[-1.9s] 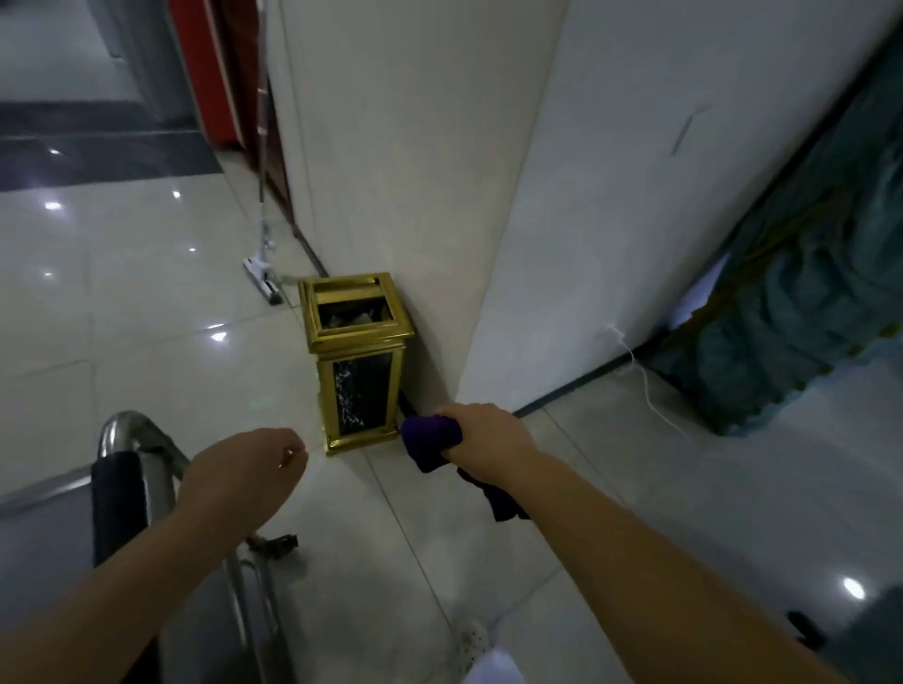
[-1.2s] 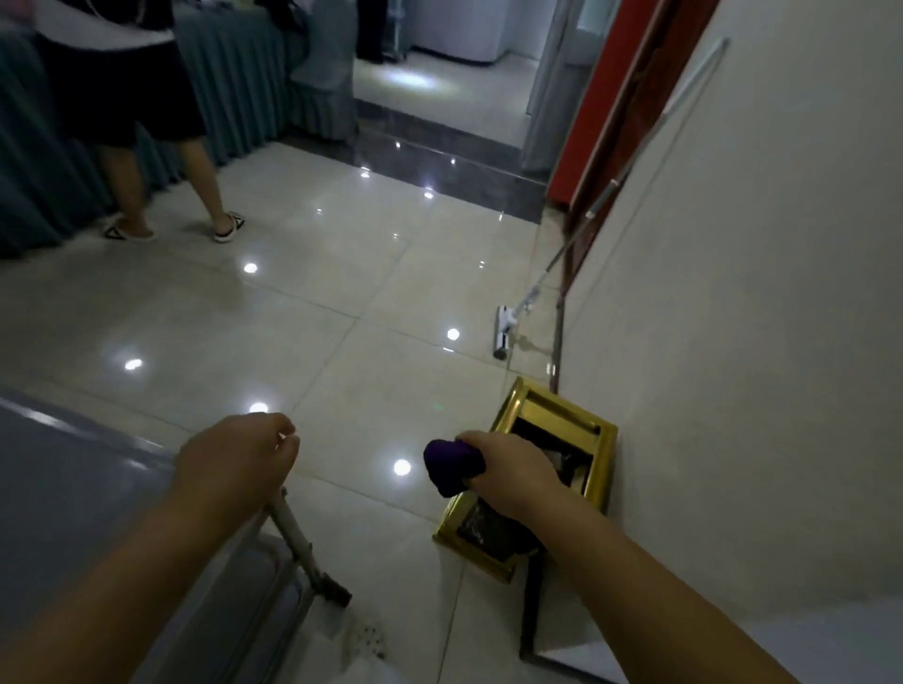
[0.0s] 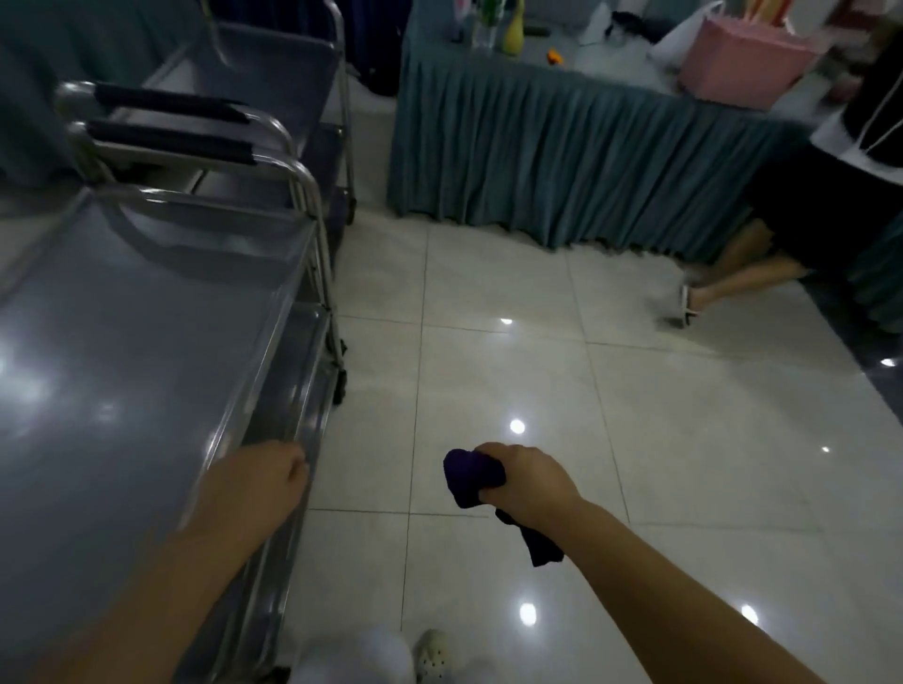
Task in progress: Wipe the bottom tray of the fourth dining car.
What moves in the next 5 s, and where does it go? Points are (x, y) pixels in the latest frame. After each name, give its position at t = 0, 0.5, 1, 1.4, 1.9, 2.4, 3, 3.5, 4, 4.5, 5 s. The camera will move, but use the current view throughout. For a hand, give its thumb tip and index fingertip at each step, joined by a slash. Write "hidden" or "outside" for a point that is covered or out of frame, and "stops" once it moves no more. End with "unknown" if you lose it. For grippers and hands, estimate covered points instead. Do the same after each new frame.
purple cleaning cloth: (487, 491) (433, 364) (406, 318) (387, 363) (320, 382) (301, 447) (299, 373) (319, 396) (280, 395) (271, 410) (293, 449)
left hand: (297, 467)/(290, 483) (279, 385)/(281, 398) (293, 340)/(296, 355) (341, 384)/(331, 396) (316, 457)/(312, 464) (307, 473)/(277, 480) (305, 471)/(299, 475) (304, 476)/(301, 476) (303, 487)/(302, 478) (309, 489)/(301, 479) (307, 497)/(303, 495)
right hand: (482, 488)/(472, 456) (412, 360)/(411, 346) (392, 315)/(385, 310) (381, 364)/(367, 353) (316, 382)/(311, 371) (305, 463)/(297, 457) (284, 379)/(275, 368) (316, 406)/(299, 397) (268, 408)/(251, 397) (259, 426)/(237, 421) (296, 465)/(272, 469)

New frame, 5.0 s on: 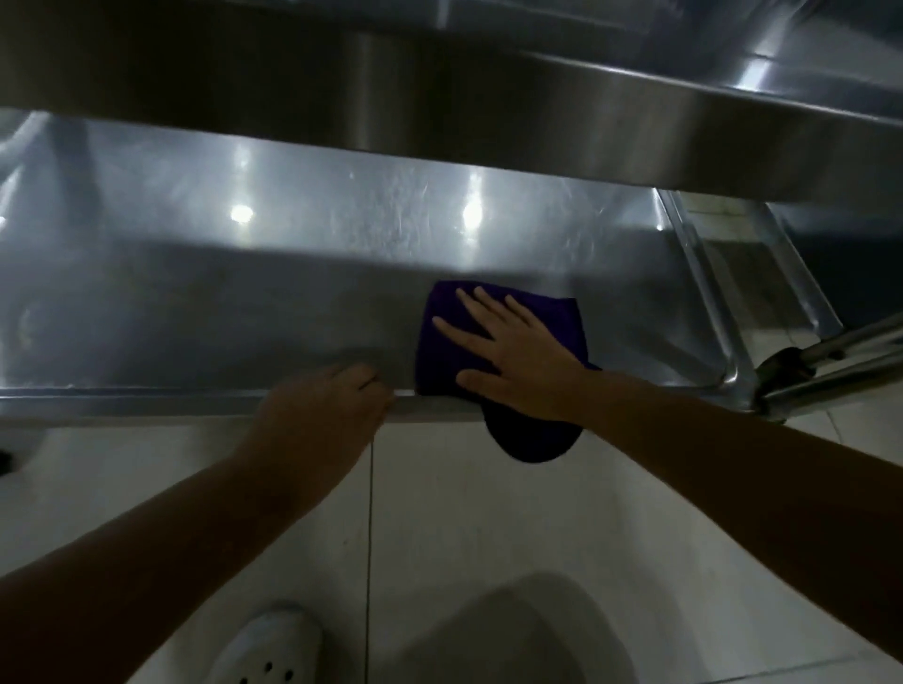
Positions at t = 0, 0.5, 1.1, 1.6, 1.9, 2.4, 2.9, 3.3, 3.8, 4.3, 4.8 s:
purple cleaning cloth: (504, 355) (453, 307) (398, 283) (332, 274) (267, 302) (267, 243) (165, 288) (120, 285) (99, 217) outside (198, 416)
left hand: (370, 429)/(374, 417) (203, 430)/(204, 417) (180, 461)/(207, 397) (120, 465)/(96, 386) (113, 481)/(96, 386) (78, 489)/(60, 398) outside outside outside outside outside
right hand: (460, 375)/(440, 316) (397, 297)/(405, 245) (336, 260)/(360, 198) (264, 270)/(257, 223) (188, 301)/(182, 247) (187, 228)/(197, 184) (90, 303)/(52, 262) (27, 294)/(1, 242) (5, 212)/(0, 169) outside (142, 489)/(100, 410)

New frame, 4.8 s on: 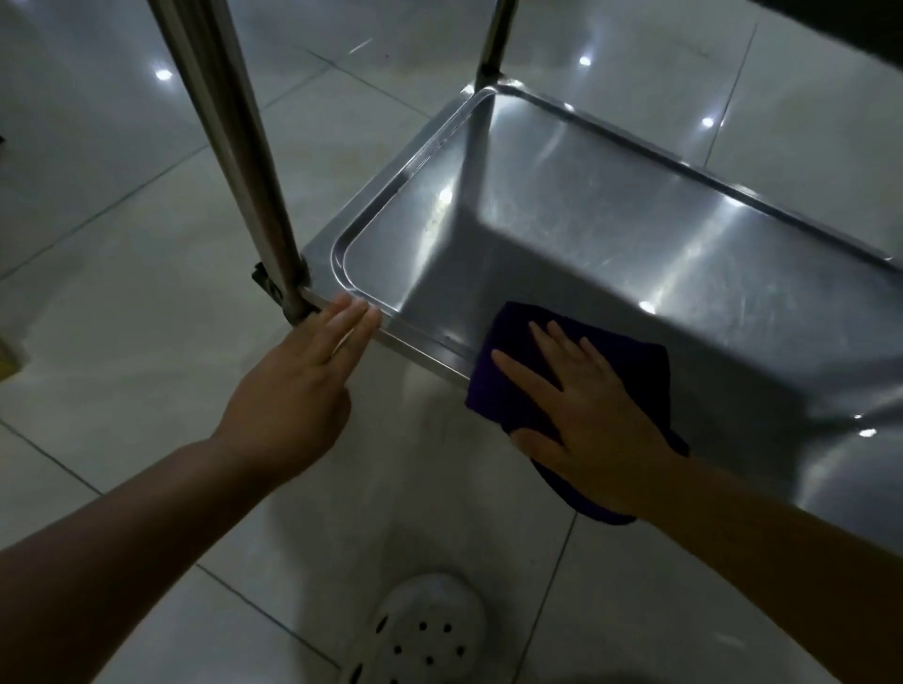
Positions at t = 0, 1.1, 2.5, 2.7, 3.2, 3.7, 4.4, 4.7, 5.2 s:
purple cleaning cloth: (576, 399) (716, 505) (754, 437) (594, 340) (418, 223) (730, 347) (668, 355) (483, 313) (858, 537)
left hand: (327, 405)/(362, 317) (411, 397)/(443, 348) (436, 350)/(466, 322) (388, 347)/(396, 319) (384, 349)/(387, 310) (518, 387)/(520, 362) (469, 401)/(485, 379) (418, 394)/(418, 383) (479, 407)/(480, 396)
right hand: (503, 432)/(494, 350) (640, 498)/(646, 426) (735, 377)/(793, 364) (560, 283)/(618, 250) (377, 197)/(396, 152) (698, 304)/(730, 276) (644, 307)/(706, 291) (437, 291)/(472, 234) (805, 486)/(842, 438)

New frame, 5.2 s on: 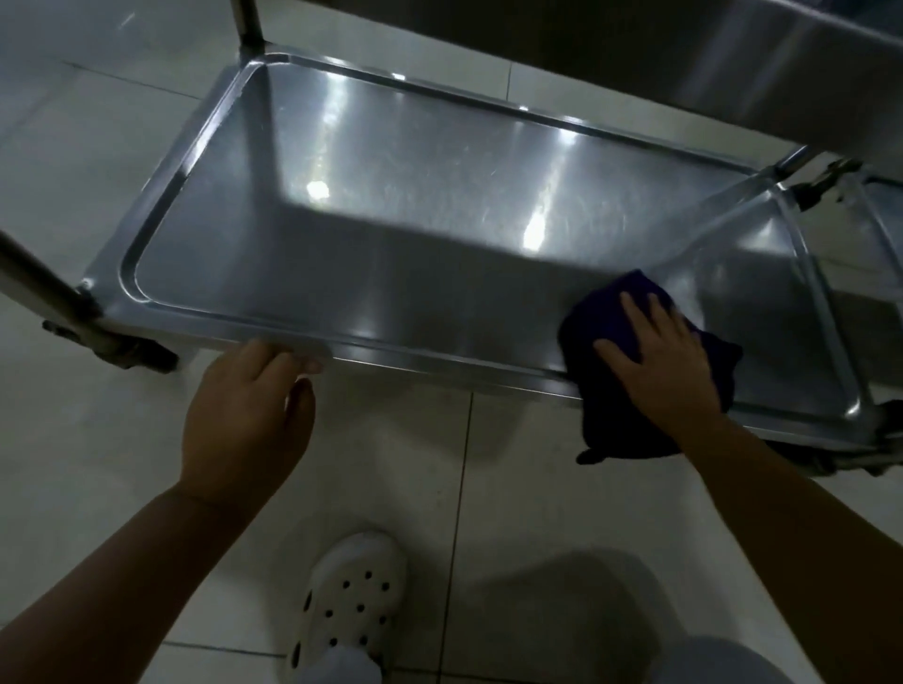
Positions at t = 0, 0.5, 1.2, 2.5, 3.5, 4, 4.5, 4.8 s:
purple cleaning cloth: (645, 367) (465, 358) (441, 344) (579, 380) (480, 280) (799, 355) (581, 250) (674, 249)
left hand: (297, 376)/(301, 365) (154, 377)/(167, 366) (270, 373)/(281, 360) (473, 394)/(488, 355) (448, 376)/(406, 321) (563, 400)/(551, 336) (566, 403)/(547, 342) (570, 402)/(554, 340)
right hand: (598, 343)/(624, 295) (400, 380)/(413, 322) (429, 387)/(394, 326) (539, 411)/(548, 354) (434, 268)/(460, 218) (757, 324)/(789, 296) (543, 235)/(558, 194) (640, 230)/(657, 196)

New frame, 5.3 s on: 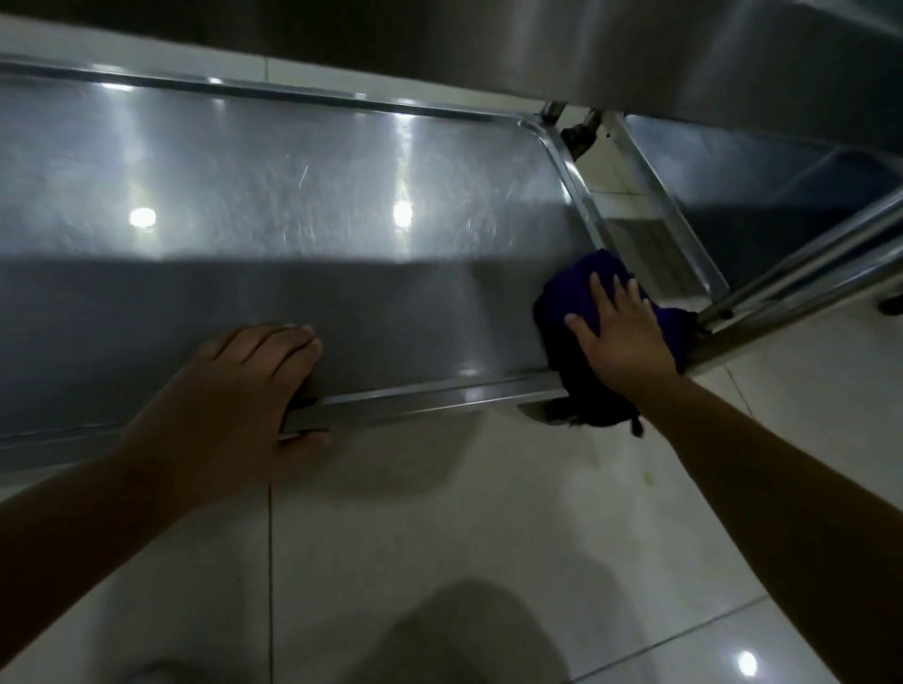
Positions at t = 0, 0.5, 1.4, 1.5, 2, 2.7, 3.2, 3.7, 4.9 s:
purple cleaning cloth: (610, 336) (482, 392) (200, 409) (119, 417) (384, 363) outside (392, 247) outside outside
left hand: (317, 435)/(299, 355) (316, 431)/(297, 353) outside outside outside outside outside outside outside
right hand: (571, 311)/(600, 272) (447, 417)/(462, 358) (166, 465)/(151, 403) (92, 468)/(66, 417) (329, 346)/(352, 281) outside (342, 225)/(379, 191) outside outside

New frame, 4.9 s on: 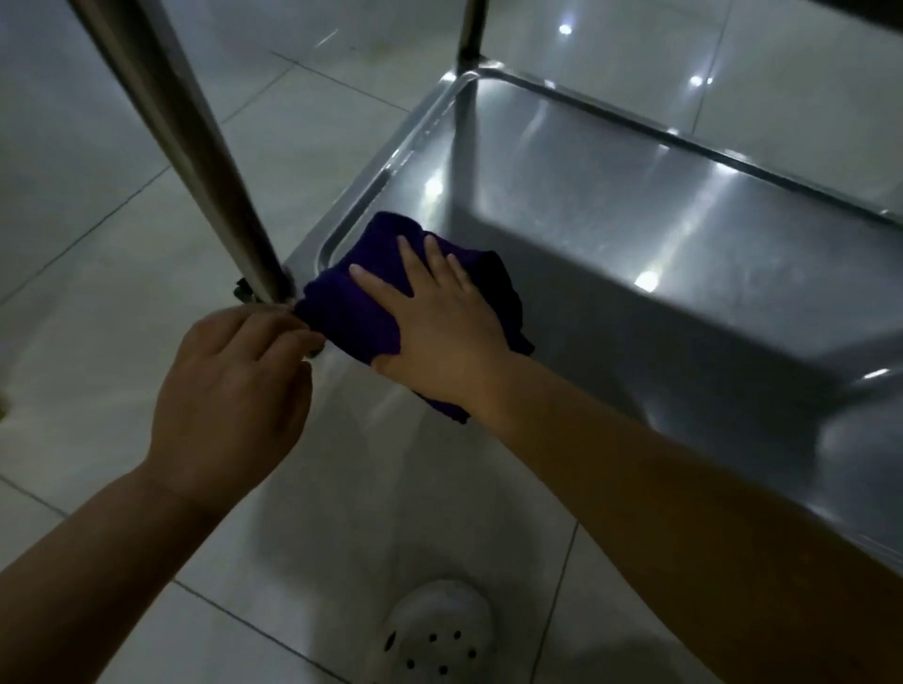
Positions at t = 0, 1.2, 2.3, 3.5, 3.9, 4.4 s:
purple cleaning cloth: (416, 307) outside (896, 530) hidden hidden hidden
left hand: (293, 368)/(308, 340) (843, 552)/(822, 500) (836, 558)/(801, 517) unknown
right hand: (367, 353)/(353, 257) outside (865, 502)/(877, 439) unknown

